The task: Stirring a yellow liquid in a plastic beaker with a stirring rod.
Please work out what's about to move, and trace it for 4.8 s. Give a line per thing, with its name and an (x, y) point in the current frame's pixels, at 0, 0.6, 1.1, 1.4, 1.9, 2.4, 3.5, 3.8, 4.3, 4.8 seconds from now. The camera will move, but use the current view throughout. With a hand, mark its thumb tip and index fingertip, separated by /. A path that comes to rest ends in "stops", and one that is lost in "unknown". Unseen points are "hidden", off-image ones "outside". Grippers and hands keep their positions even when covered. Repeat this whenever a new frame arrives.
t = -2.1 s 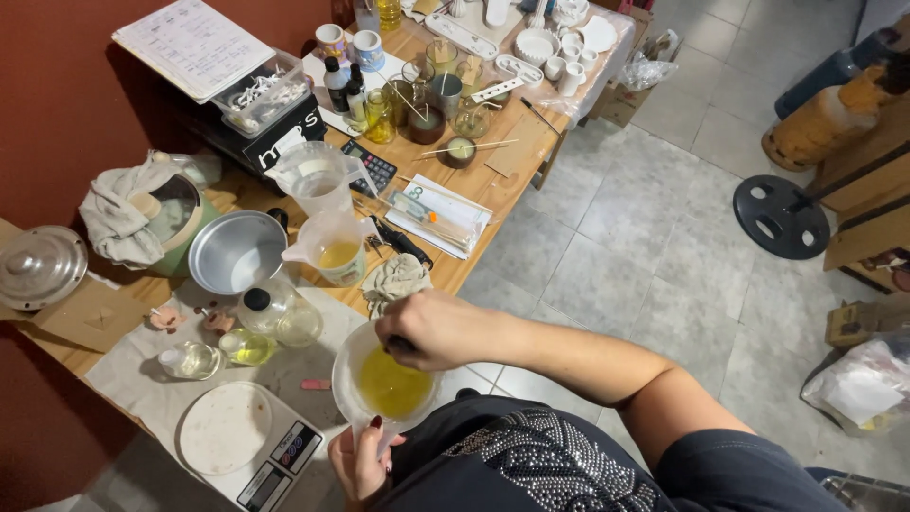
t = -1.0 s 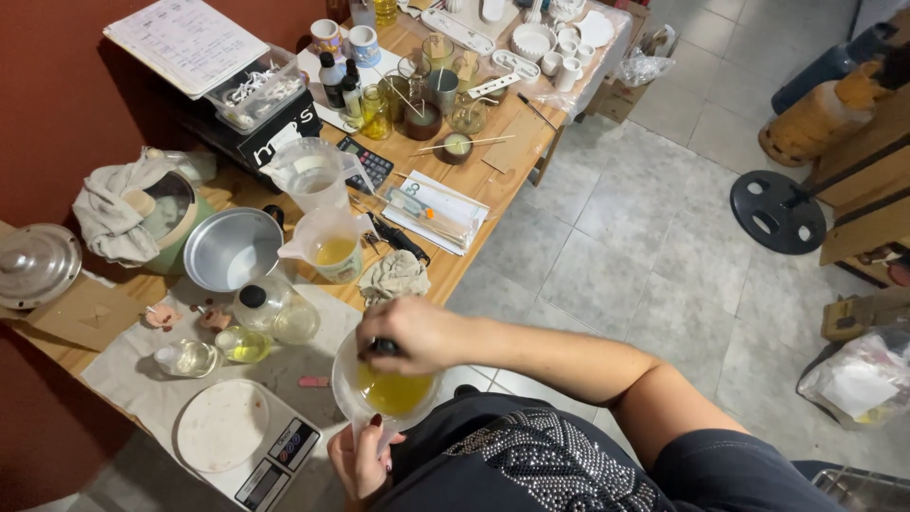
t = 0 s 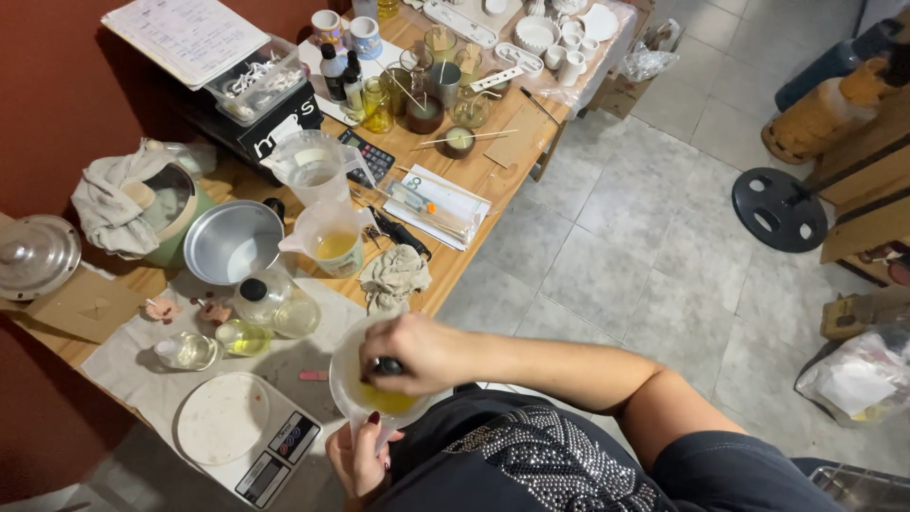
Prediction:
black-handled stirring rod: (384, 367) (400, 375) (400, 369) (380, 366) (385, 369) (393, 362) (405, 362) (397, 345) (366, 358) (358, 357)
right hand: (378, 375)/(370, 362) (398, 396)/(389, 382) (398, 390)/(387, 374) (372, 374)/(367, 360) (375, 379)/(372, 368) (383, 381)/(378, 371) (391, 379)/(378, 368) (390, 369)/(383, 345) (339, 344)/(354, 342) (364, 383)/(358, 355)

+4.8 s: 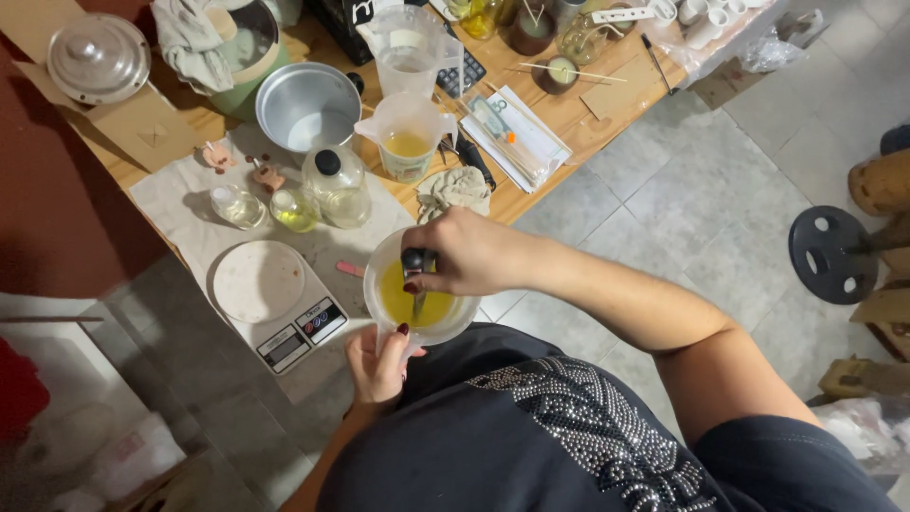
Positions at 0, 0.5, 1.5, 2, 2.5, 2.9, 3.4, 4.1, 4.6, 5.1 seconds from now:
translucent plastic beaker with handle: (421, 289) (413, 289) (407, 303) (389, 296) (366, 279) (371, 282) (389, 288) (375, 284) stops
black-handled stirring rod: (414, 265) (415, 280) (365, 275) (357, 262) (335, 248) (344, 250) (360, 256) (368, 241) stops
flat metal spatula: (419, 300) (409, 300) (390, 298) (375, 288) (360, 276) (359, 285) (352, 276) hidden hidden hidden
left hand: (399, 333)/(413, 338) (396, 334)/(411, 336) (382, 344)/(396, 352) (364, 337)/(378, 349) (345, 325)/(360, 331) (348, 327)/(364, 336) (369, 340)/(366, 350) (352, 329)/(368, 337) (349, 332)/(366, 339) (347, 330)/(365, 331)
right hand: (415, 293)/(413, 263) (422, 303)/(416, 281) (385, 280)/(379, 262) (373, 278)/(376, 263) (363, 277)/(368, 269) (364, 288)/(372, 274) (360, 278)/(365, 261) (368, 303)/(373, 292) (368, 300)/(378, 288) (368, 288)/(373, 272)

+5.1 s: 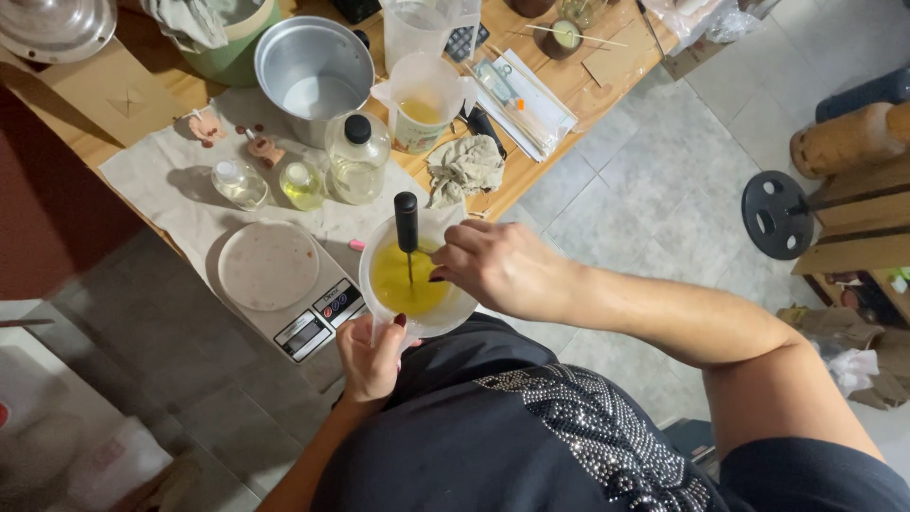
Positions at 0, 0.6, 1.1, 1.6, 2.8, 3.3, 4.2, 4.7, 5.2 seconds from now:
flat metal spatula: hidden hidden hidden hidden hidden hidden (437, 261) (413, 288) (416, 268)
right hand: (441, 280)/(445, 263) (443, 275)/(450, 260) (445, 282)/(456, 270) (444, 295)/(448, 287) (450, 295)/(454, 283) (450, 281)/(456, 263) (449, 284)/(456, 269) (427, 317)/(426, 299) (448, 317)/(444, 304)

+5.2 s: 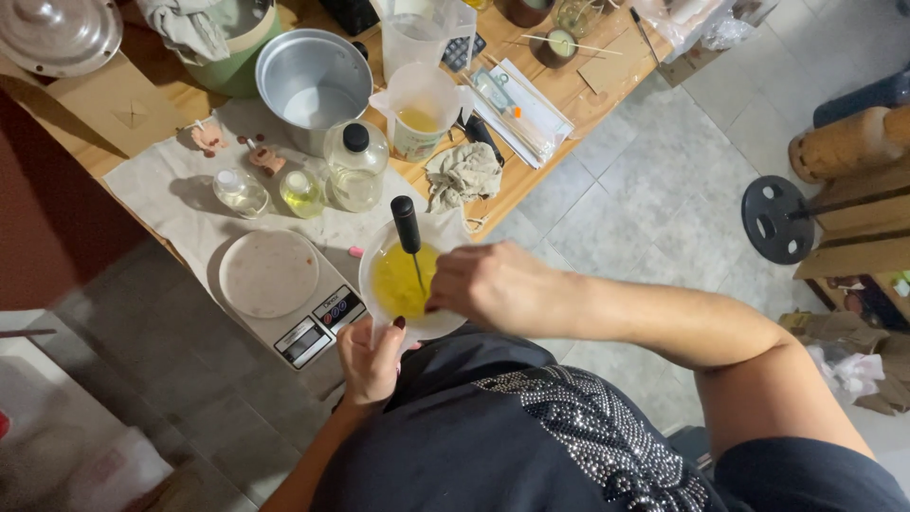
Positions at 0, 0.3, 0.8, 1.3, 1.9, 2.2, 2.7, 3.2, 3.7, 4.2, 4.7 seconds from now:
translucent plastic beaker with handle: (412, 277) (416, 277) (471, 285) (461, 273) (252, 347) (242, 363) (262, 344) (302, 311) (385, 266) (406, 241) (408, 237)
black-handled stirring rod: (408, 232) (372, 263) (440, 305) (426, 300) (224, 412) (219, 431) (234, 410) (272, 368) (356, 302) (381, 274) (386, 267)
flat metal spatula: (412, 271) (414, 259) (480, 272) (484, 258) (293, 311) (285, 324) (303, 309) (339, 287) (411, 250) (428, 228) (429, 223)
left hand: (395, 327)/(412, 328) (395, 324)/(410, 330) (450, 323)/(455, 328) (436, 318)/(429, 302) (269, 418)/(271, 419) (258, 432)/(269, 431) (267, 411)/(272, 414) (296, 376)/(305, 374) (371, 315)/(375, 304) (397, 285)/(395, 271) (401, 276)/(408, 276)
right hand: (444, 319)/(440, 306) (428, 275)/(439, 262) (497, 292)/(491, 278) (520, 252)/(518, 231) (394, 279)/(395, 262) (387, 274)/(394, 266) (395, 269)/(397, 263) (445, 222)/(428, 201) (471, 223)/(468, 217) (481, 227)/(463, 206) (475, 233)/(459, 213)

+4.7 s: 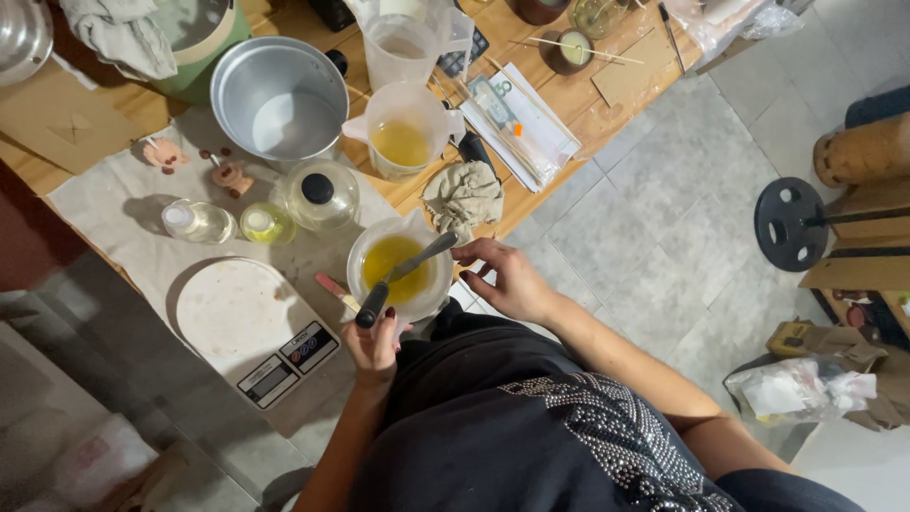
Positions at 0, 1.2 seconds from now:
translucent plastic beaker with handle: (400, 269) (425, 284)
black-handled stirring rod: (374, 303) (399, 304)
flat metal spatula: (422, 256) (438, 291)
left hand: (390, 314)/(398, 312) (401, 311)/(389, 288)
right hand: (470, 277)/(453, 255) (444, 293)/(445, 284)

